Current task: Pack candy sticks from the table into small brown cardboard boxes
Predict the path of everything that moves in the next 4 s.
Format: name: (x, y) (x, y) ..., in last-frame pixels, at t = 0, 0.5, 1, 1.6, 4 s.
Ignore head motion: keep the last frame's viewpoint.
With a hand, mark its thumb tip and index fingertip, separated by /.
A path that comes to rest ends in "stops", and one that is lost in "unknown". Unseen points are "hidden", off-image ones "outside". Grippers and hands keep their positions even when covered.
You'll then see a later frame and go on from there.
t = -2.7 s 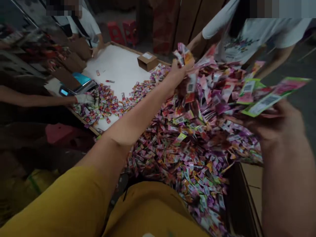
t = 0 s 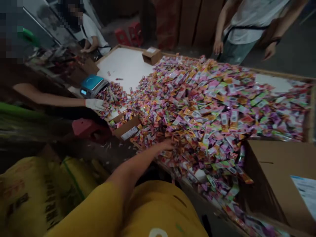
small brown cardboard box with label: (289, 181) (216, 167) (164, 157) (159, 158) (169, 136)
left hand: (176, 154)/(176, 153) (156, 151)/(157, 150) (149, 130)/(147, 126) (153, 148)/(155, 142) (163, 137)/(164, 137)

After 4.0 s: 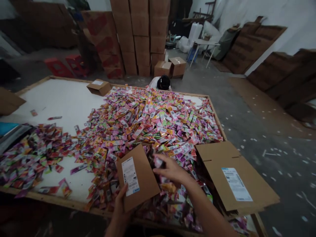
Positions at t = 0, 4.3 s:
small brown cardboard box with label: (137, 176) outside
small brown cardboard box with label: (235, 176) (135, 192)
right hand: (157, 168)/(157, 150) (166, 198)/(161, 185)

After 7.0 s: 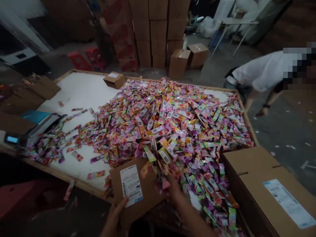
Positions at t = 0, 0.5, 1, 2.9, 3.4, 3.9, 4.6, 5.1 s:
small brown cardboard box with label: (136, 190) (136, 192) (144, 182) outside stops
small brown cardboard box with label: (274, 191) (274, 191) (274, 191) (274, 191) (264, 186) (270, 194) (154, 190) (128, 194)
left hand: (128, 196)/(124, 190) (131, 192)/(133, 190) (137, 184)/(138, 182) unknown

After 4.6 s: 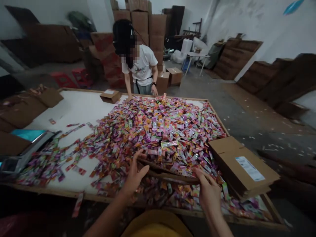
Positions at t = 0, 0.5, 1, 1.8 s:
small brown cardboard box with label: (168, 173) (144, 186) (139, 194) (140, 192)
left hand: (146, 162)/(142, 151) (126, 182)/(126, 166) (124, 191)/(130, 185) (136, 206)/(136, 188)
right hand: (195, 172)/(194, 170) (164, 184)/(164, 190) (147, 192)/(150, 173) (146, 181)/(148, 175)

